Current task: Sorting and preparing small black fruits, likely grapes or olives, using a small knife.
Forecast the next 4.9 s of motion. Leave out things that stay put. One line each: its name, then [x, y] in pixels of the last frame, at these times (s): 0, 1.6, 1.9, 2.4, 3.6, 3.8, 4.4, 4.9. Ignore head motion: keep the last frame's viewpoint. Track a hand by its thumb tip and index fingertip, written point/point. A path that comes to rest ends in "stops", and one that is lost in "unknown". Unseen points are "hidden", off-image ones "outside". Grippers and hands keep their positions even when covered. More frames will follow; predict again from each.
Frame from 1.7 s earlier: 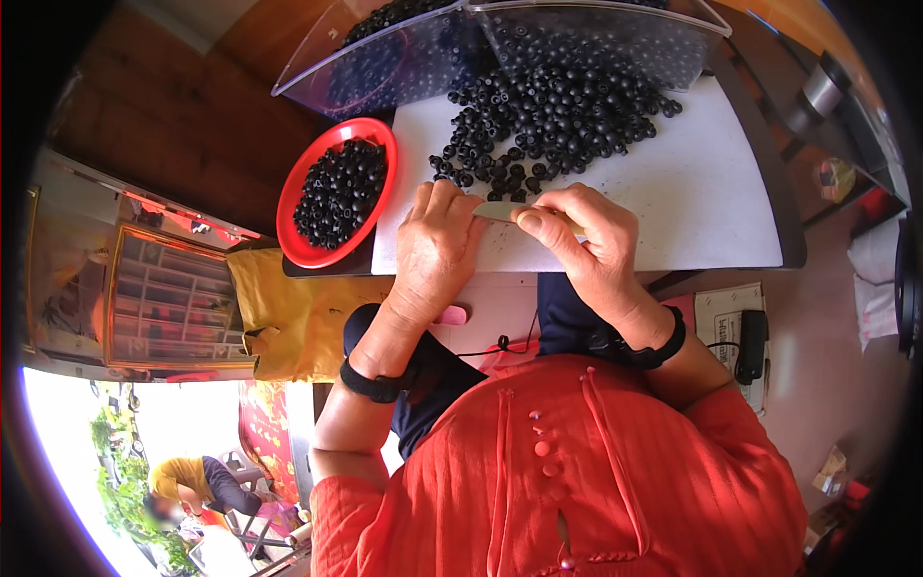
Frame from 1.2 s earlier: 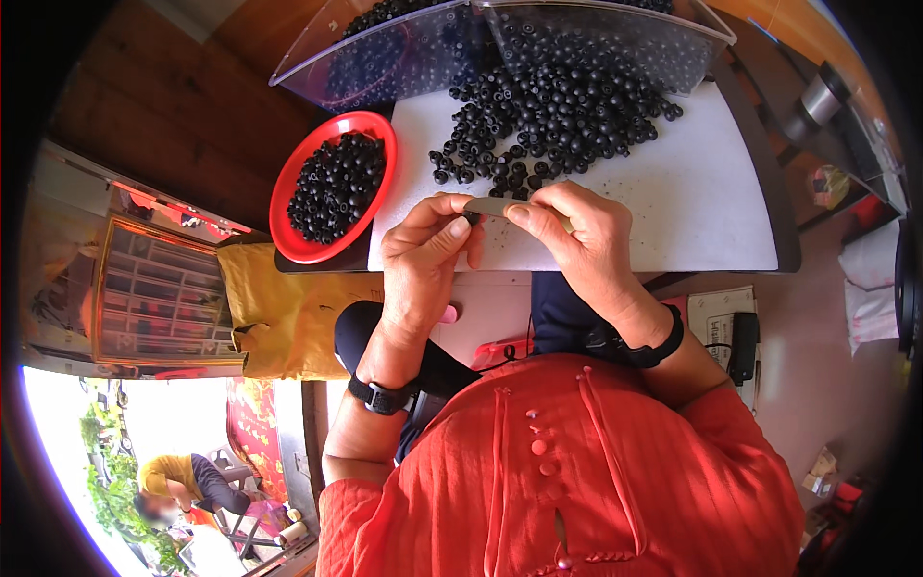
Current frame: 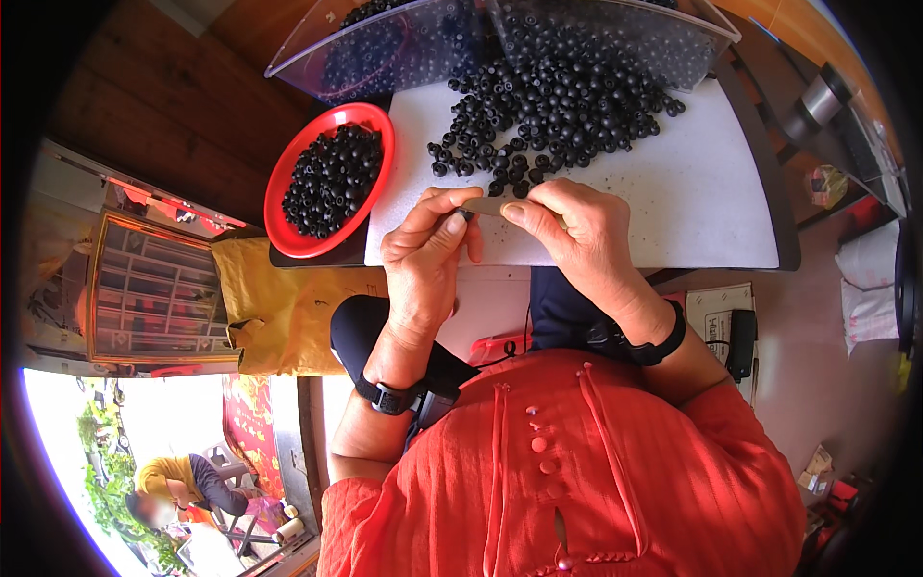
small knife: [503, 206] [523, 202] [518, 206] [522, 227] [508, 198] stops
small black olive-like piece: hidden [487, 184] [464, 197] [452, 201] [468, 203] stops
left hand: [463, 218]/[474, 192] [467, 204]/[480, 181] [456, 207]/[464, 188] [441, 209]/[443, 192] [464, 210]/[474, 182] stops
right hand: [510, 207]/[535, 215] [537, 201]/[547, 201] [533, 201]/[544, 203] [531, 224]/[548, 225] [512, 198]/[538, 210] [511, 201]/[538, 212] stops

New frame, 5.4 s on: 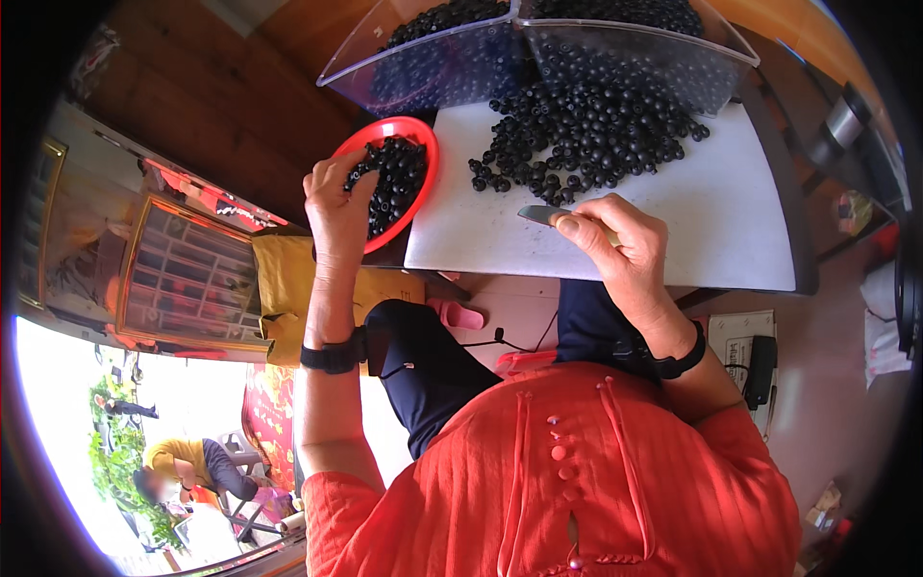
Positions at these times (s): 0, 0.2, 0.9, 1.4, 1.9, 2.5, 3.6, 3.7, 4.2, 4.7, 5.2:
small black olive-like piece: hidden hidden hidden [480, 221] [475, 212] hidden [472, 215] [474, 217] [499, 233] stops
left hand: [374, 177]/[370, 154] [476, 184]/[472, 148] [490, 235]/[497, 189] [472, 237]/[472, 213] [469, 221]/[471, 209] [463, 223]/[463, 212] [467, 221]/[471, 208] [468, 224]/[471, 211] [493, 235]/[505, 218] [500, 237]/[513, 208] [502, 236]/[515, 208]

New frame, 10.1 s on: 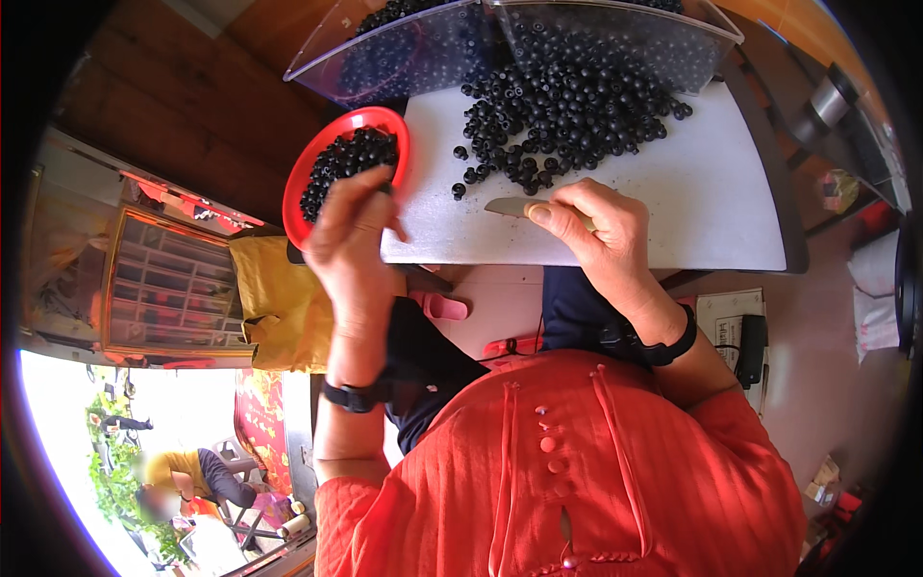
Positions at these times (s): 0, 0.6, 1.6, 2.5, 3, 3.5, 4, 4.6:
small black olive-like piece: [459, 189] [454, 189] [464, 190] [474, 204] [480, 212] [476, 215] stops
left hand: [377, 198]/[381, 171] [454, 196]/[451, 189] [464, 199]/[470, 184] unknown

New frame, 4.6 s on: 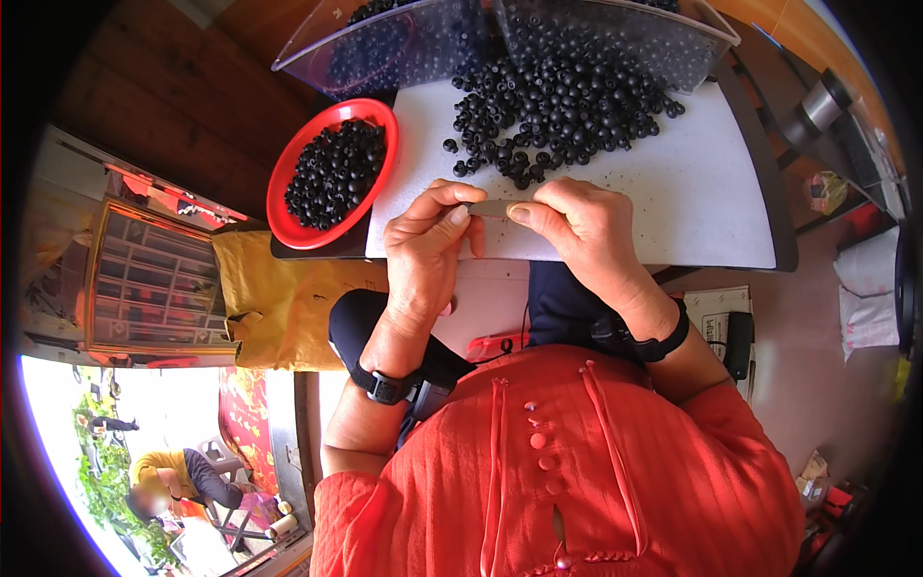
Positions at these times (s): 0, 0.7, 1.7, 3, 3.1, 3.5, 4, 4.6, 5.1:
small black olive-like piece: [450, 146] [450, 146] [448, 153] [472, 210] stops
left hand: [466, 211]/[480, 190] [346, 164]/[348, 146] [447, 167]/[450, 151] [471, 215]/[486, 188] stops

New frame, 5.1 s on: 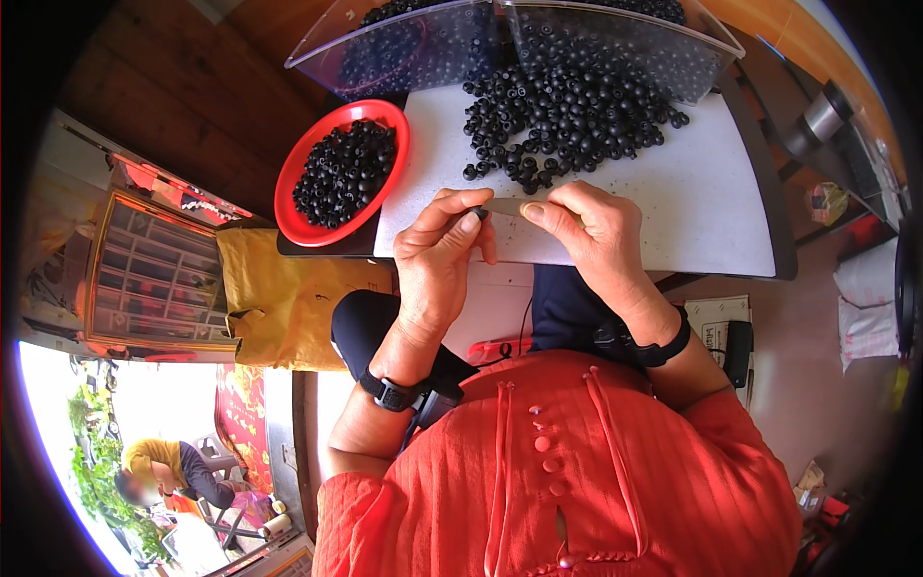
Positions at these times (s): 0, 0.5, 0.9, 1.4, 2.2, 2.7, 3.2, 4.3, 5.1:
small black olive-like piece: hidden hidden hidden hidden [454, 194] [455, 199] [456, 205] [480, 212] [484, 214]
left hand: [475, 217]/[489, 192] [474, 216]/[486, 197] [479, 215]/[490, 192] [357, 180]/[364, 153] [445, 196]/[462, 183] [453, 204]/[438, 200] [461, 217]/[456, 196] [476, 219]/[484, 197] [478, 218]/[491, 195]

